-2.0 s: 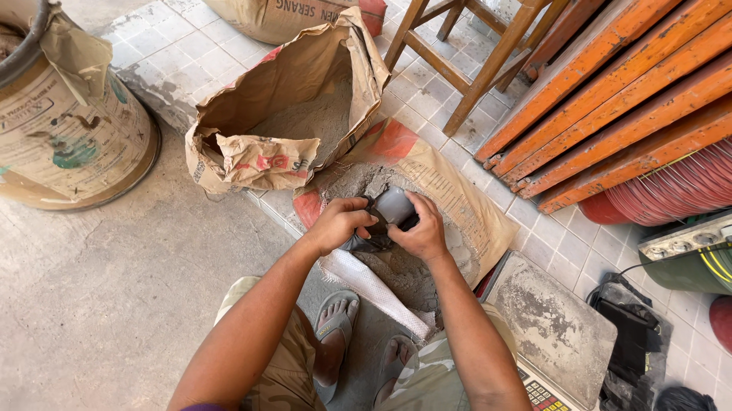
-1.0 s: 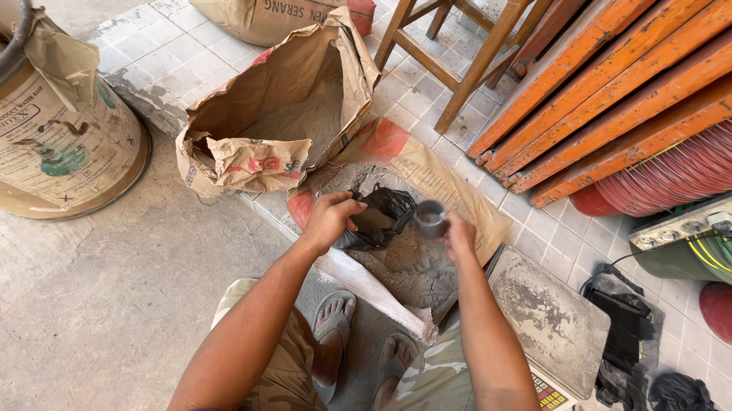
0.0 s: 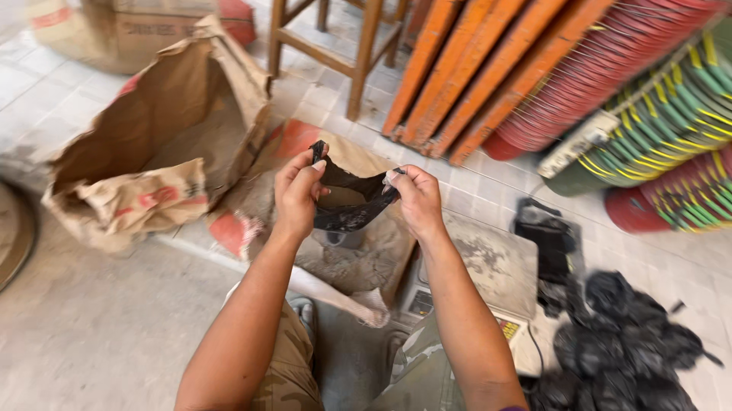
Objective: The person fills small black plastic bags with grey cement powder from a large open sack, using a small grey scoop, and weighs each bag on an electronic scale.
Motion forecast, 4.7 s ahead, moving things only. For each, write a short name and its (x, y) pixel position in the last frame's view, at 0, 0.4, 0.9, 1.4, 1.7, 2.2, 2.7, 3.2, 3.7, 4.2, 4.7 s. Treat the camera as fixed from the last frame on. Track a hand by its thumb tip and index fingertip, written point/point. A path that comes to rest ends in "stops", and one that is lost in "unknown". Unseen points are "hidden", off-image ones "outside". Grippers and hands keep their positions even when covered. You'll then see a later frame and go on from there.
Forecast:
small black plastic bag: (348, 200) (481, 236) (509, 272) (507, 272) (510, 271) (508, 272) (496, 274) (493, 272) (489, 282) (480, 278) (478, 273)
left hand: (322, 166)/(327, 151) (473, 196)/(478, 191) (520, 242)/(511, 238) (514, 258)/(489, 245) (527, 256)/(503, 229) (526, 259)/(503, 233) (502, 258)/(498, 255) (508, 229)/(508, 237) (530, 258)/(546, 243) (496, 260)/(498, 260) (499, 243)/(498, 245)
right hand: (391, 173)/(388, 180) (527, 220)/(524, 224) (544, 268)/(548, 274) (529, 261)/(539, 263) (533, 257)/(548, 258) (535, 259)/(547, 258) (521, 264)/(520, 263) (518, 250)/(522, 247) (496, 254)/(497, 251) (499, 269)/(497, 265) (502, 256)/(506, 259)

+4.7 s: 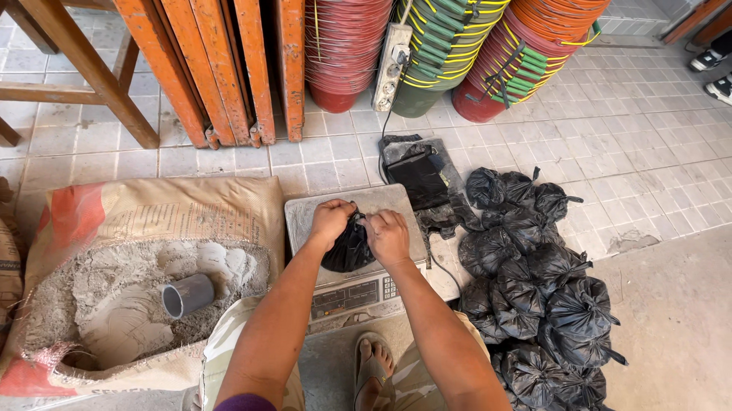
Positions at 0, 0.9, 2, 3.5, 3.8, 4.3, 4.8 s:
left hand: (355, 207)/(356, 209) (363, 215)/(365, 213) (358, 227)/(360, 225) (361, 236)/(348, 224) (360, 236)/(347, 225) (360, 236)/(347, 226) (342, 232)/(321, 222)
right hand: (361, 219)/(366, 220) (356, 226)/(355, 219) (363, 233)/(361, 230) (350, 268)/(357, 223) (351, 268)/(357, 224) (352, 268)/(359, 226) (353, 257)/(354, 239)

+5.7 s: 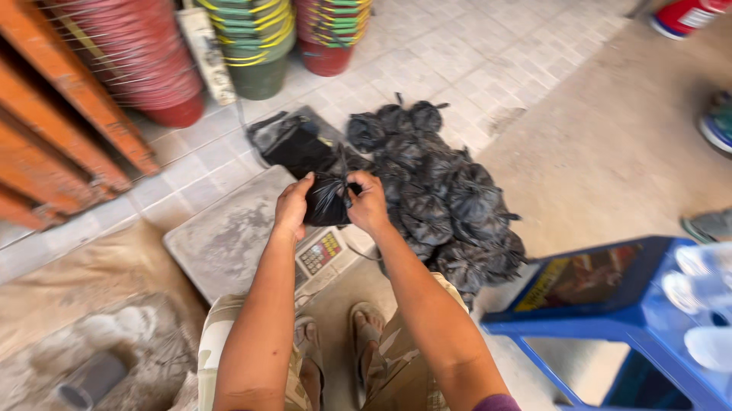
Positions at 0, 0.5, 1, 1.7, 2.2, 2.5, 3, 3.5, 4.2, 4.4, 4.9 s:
small black plastic bag: (327, 199) (469, 224) (439, 257) (468, 244) (467, 241) (463, 225) (422, 200) hidden hidden hidden hidden
left hand: (314, 171)/(311, 178) (477, 211)/(462, 205) (441, 247)/(429, 243) (469, 254)/(462, 236) (462, 247)/(455, 228) (464, 230)/(462, 209) (420, 207)/(417, 188) (329, 182)/(319, 168) (301, 164)/(295, 156) (303, 169)/(298, 159) (303, 171)/(300, 160)
right hand: (345, 188)/(347, 183) (490, 220)/(491, 222) (451, 255)/(452, 250) (478, 249)/(477, 241) (484, 241)/(488, 230) (468, 220)/(478, 215) (429, 198)/(438, 192) (340, 172)/(347, 163) (307, 174)/(317, 167) (315, 178)/(315, 178) (307, 175)/(317, 174)

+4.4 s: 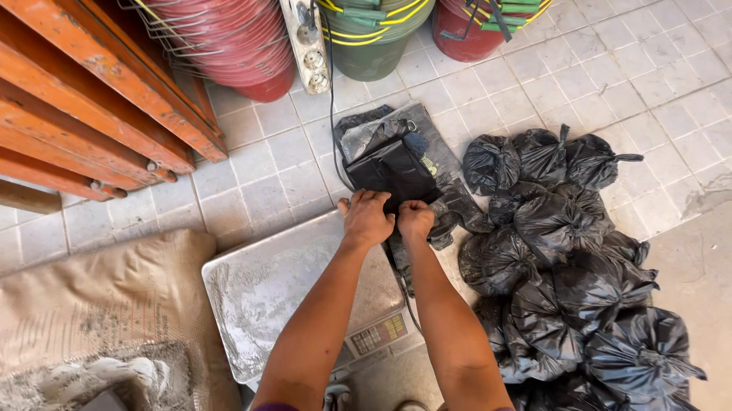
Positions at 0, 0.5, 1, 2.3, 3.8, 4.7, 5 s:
small black plastic bag: (391, 176) (393, 171) (422, 215) (420, 232) (162, 300) (43, 399) outside
left hand: (390, 215)/(388, 196) (388, 225)/(389, 203) (399, 233)/(402, 210) (405, 247)/(410, 222) (130, 310)/(137, 289) outside outside/(1, 410)
right hand: (403, 206)/(402, 205) (394, 204)/(407, 206) (418, 240)/(426, 239) (418, 233)/(421, 230) (155, 308)/(155, 300) (26, 370)/(52, 349) outside/(44, 377)

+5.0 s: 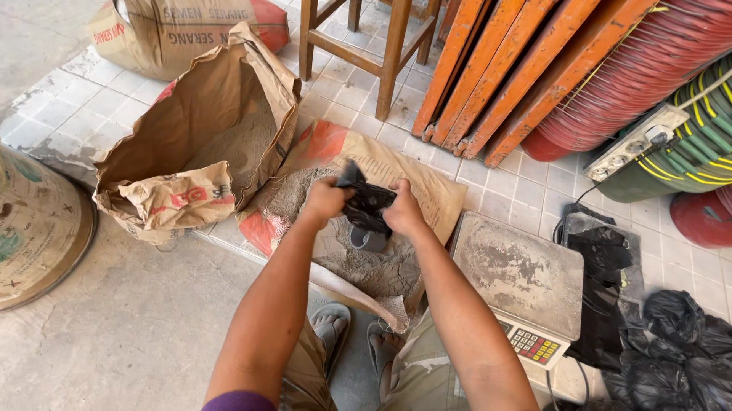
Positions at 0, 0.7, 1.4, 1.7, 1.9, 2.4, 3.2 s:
small black plastic bag: (366, 203) (359, 200) (352, 215) (350, 212) (341, 209) (340, 214) (345, 197)
left hand: (354, 190)/(351, 186) (352, 194)/(349, 181) (348, 204)/(340, 186) (333, 197)/(337, 190) (330, 195)/(339, 189) (313, 199)/(323, 197) (324, 209)/(327, 186)
right hand: (378, 211)/(391, 189) (380, 214)/(376, 189) (382, 216)/(389, 216) (370, 225)/(380, 193) (354, 215)/(351, 213) (375, 225)/(352, 210) (364, 199)/(369, 192)

